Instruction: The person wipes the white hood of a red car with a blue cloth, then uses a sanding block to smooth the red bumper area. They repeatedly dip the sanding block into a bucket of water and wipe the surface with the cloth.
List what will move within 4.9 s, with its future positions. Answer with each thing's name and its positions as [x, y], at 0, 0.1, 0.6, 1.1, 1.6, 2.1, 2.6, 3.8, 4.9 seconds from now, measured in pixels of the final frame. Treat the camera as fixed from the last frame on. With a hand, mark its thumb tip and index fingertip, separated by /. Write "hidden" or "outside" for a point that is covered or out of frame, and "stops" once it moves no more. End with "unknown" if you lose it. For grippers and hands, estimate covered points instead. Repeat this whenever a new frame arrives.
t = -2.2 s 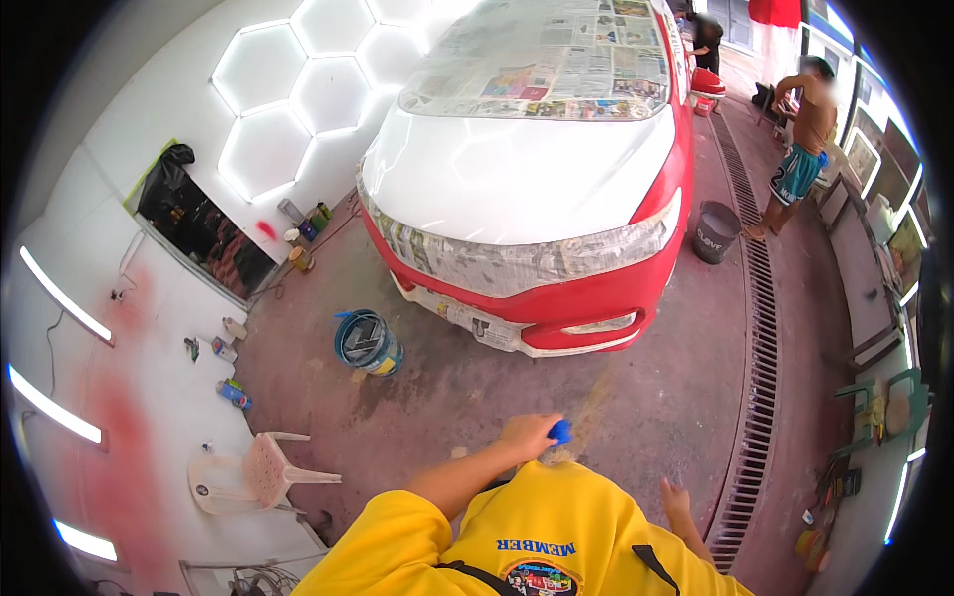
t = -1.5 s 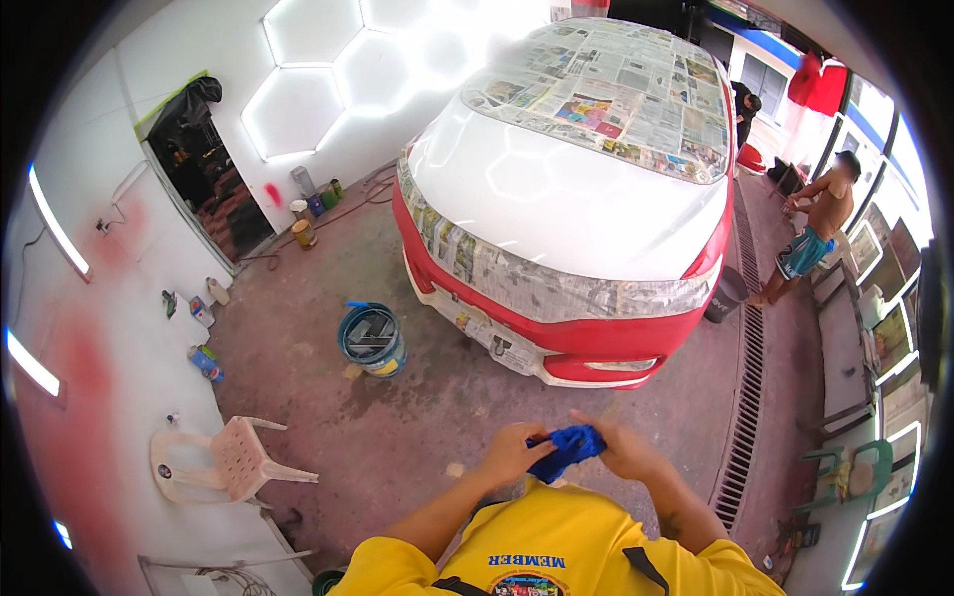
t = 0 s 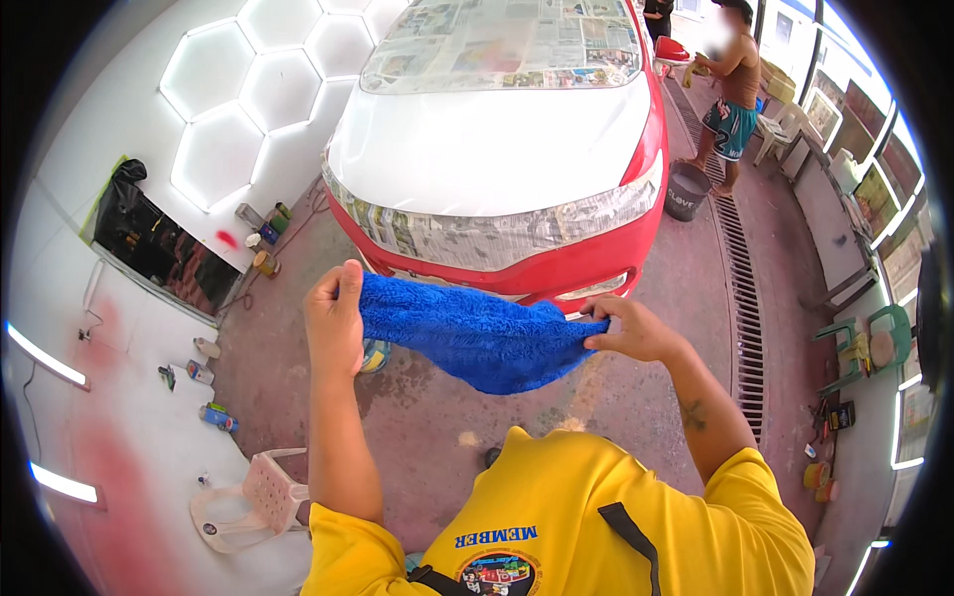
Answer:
blue microfiber cloth: [480, 334] [475, 335] [472, 404] [503, 341] [483, 351] [342, 422] [555, 266] [644, 106] [542, 194]
left hand: [352, 263]/[362, 294] [368, 275]/[387, 298] [408, 361]/[401, 375] [391, 352]/[437, 351] [379, 361]/[386, 357] [258, 307]/[262, 267] [544, 239]/[541, 188] [410, 316]/[401, 319] [350, 355]/[350, 353]
right hand: [589, 341]/[597, 326] [610, 371]/[612, 344] [576, 391]/[577, 373] [630, 298]/[581, 298] [601, 331]/[592, 312] [513, 245]/[543, 201] [545, 249]/[535, 252] [644, 87]/[659, 83] [504, 197]/[520, 176]

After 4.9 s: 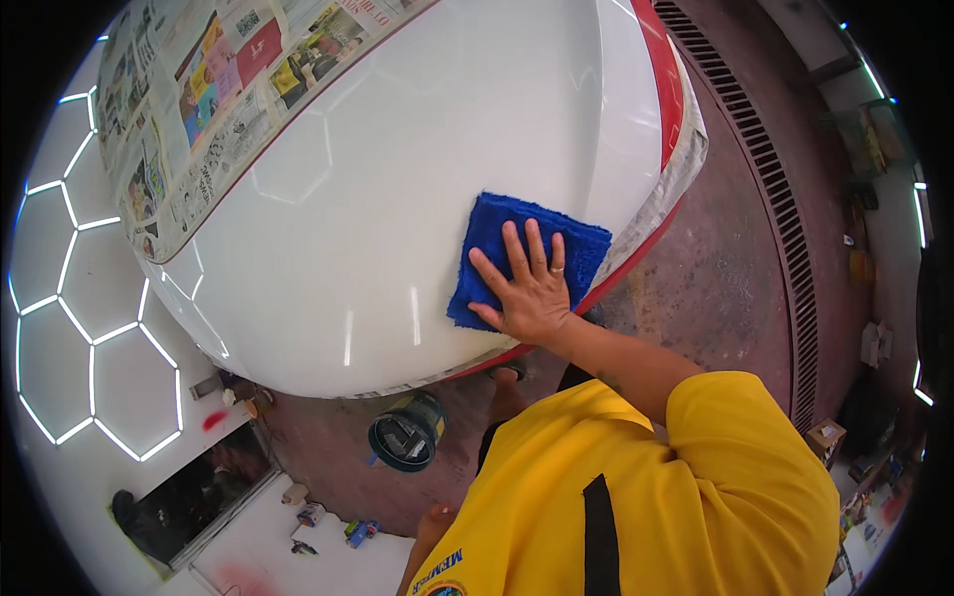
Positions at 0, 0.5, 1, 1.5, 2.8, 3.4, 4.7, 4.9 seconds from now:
blue microfiber cloth: [529, 261] [510, 289] [542, 43] [542, 247] [264, 225] [307, 229] [186, 307] [218, 342]
left hand: [456, 516]/[450, 508] [381, 476]/[381, 469] [420, 504]/[422, 499] [406, 492]/[407, 486] [367, 468]/[363, 460] [372, 457]/[372, 453] [373, 451]/[378, 449] [357, 443]/[359, 437]
right hand: [474, 308]/[471, 255] [473, 320]/[461, 275] [504, 3]/outside [484, 256]/[523, 195] [243, 281]/[224, 247] [305, 236]/[279, 187] [196, 326]/[180, 309] [233, 367]/[220, 356]

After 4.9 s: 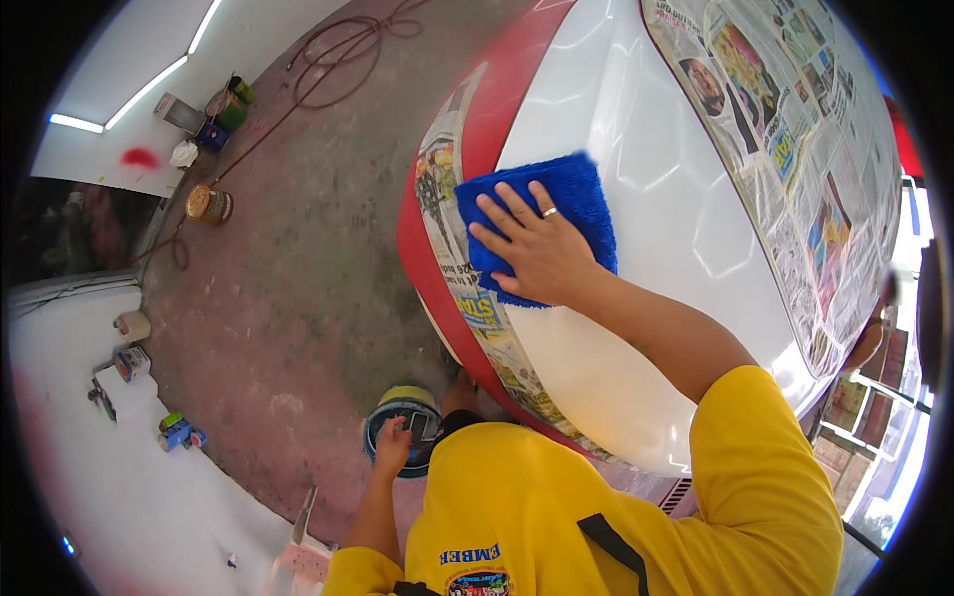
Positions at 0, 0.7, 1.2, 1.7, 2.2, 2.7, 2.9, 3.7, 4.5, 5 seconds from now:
blue microfiber cloth: [537, 228] [686, 444] [616, 187] [693, 461] [569, 370] [715, 454] [718, 453] [576, 485] [452, 473] [287, 322]
left hand: [408, 433]/[404, 422] [431, 504]/[426, 489] [358, 388]/[359, 369] [290, 349]/[298, 337] [356, 310]/[363, 304] [468, 393]/[462, 386] outside outside [437, 479]/[446, 457] [275, 336]/[287, 317]
right hand: [498, 276]/[481, 223] [647, 457]/[654, 431] [573, 165]/[604, 128] [703, 430]/[716, 441] [523, 379]/[564, 359] [716, 439]/[732, 443] [726, 440]/[734, 446] [574, 494]/[595, 483] [440, 492]/[465, 481] [402, 426]/[383, 426]

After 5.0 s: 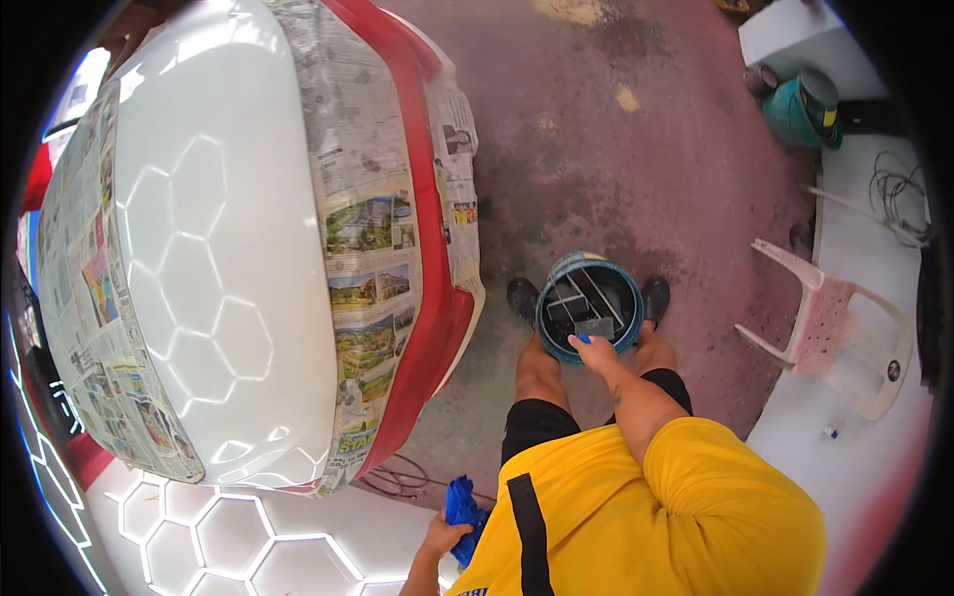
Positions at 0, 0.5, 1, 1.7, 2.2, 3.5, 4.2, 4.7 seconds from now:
blue microfiber cloth: [465, 517] [515, 479] [574, 362] [566, 144] outside outside outside outside
blue water bucket with handle: [589, 308] [592, 251] [606, 45] outside outside stops
left hand: [473, 527]/[468, 514] [527, 480]/[514, 481] [617, 318]/[587, 331] [575, 121]/[555, 154] outside outside outside outside
right hand: [568, 337]/[581, 352] [589, 233]/[601, 257] [587, 38]/[602, 59] outside outside outside outside outside

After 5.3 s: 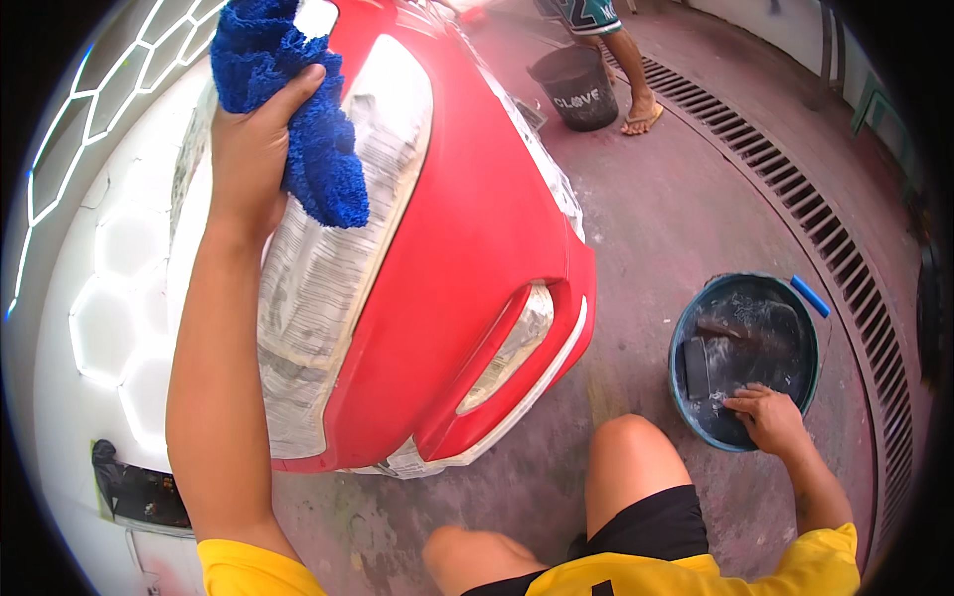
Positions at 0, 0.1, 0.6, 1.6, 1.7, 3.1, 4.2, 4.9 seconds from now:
blue microfiber cloth: [291, 104] [299, 80] [333, 92] [290, 136] [284, 138] [282, 145] [270, 159] [263, 171]
small dark sanding block: [735, 404] [741, 402] [748, 385] [759, 353] [753, 348] [440, 178] [448, 165] [487, 162]
left hand: [322, 76]/[321, 67] [328, 45]/[328, 40] [369, 110]/[335, 67] [286, 132]/[284, 125] [282, 135]/[280, 129] [302, 141]/[291, 137] [285, 157]/[276, 152] [274, 170]/[266, 161]
right hand: [756, 416]/[737, 402] [755, 412]/[739, 397] [767, 396]/[756, 378] [758, 366]/[763, 343] [759, 362]/[762, 341] [421, 196]/[447, 145] [445, 176]/[450, 132] [473, 137]/[476, 107]

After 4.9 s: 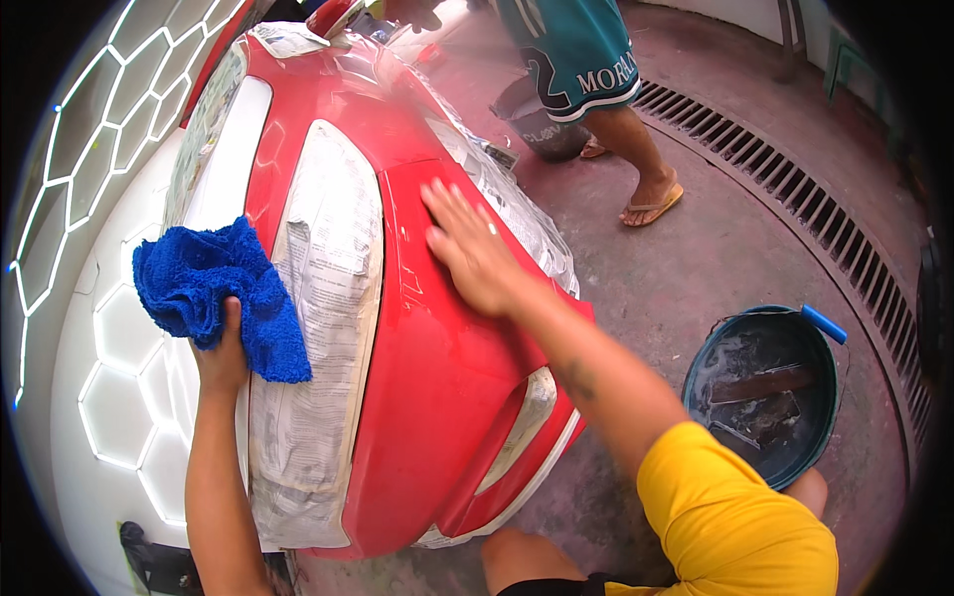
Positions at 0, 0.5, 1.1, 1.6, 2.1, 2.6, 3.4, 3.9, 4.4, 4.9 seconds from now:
blue microfiber cloth: [224, 295] [213, 298] [226, 289] [211, 297] [218, 276] [215, 273] [207, 272] [201, 281] [197, 277] [200, 286]
small dark sanding block: [455, 250] [480, 239] [476, 267] [472, 295] hidden hidden [547, 322] [547, 340] [546, 291] [543, 299]
left hand: [234, 295]/[226, 280] [222, 303]/[216, 290] [233, 297]/[228, 281] [223, 302]/[214, 285] [222, 275]/[215, 262] [214, 271]/[209, 258] [203, 272]/[203, 261] [194, 282]/[196, 270] [189, 283]/[193, 271] [194, 289]/[198, 278]
right hand: [434, 229]/[433, 185] [466, 241]/[467, 204] [462, 175]/[465, 158] [462, 304]/[469, 247] [468, 324]/[491, 275] [512, 363]/[521, 317] [542, 356]/[549, 313] [546, 369]/[551, 327] [544, 333]/[548, 294] [542, 321]/[545, 284]

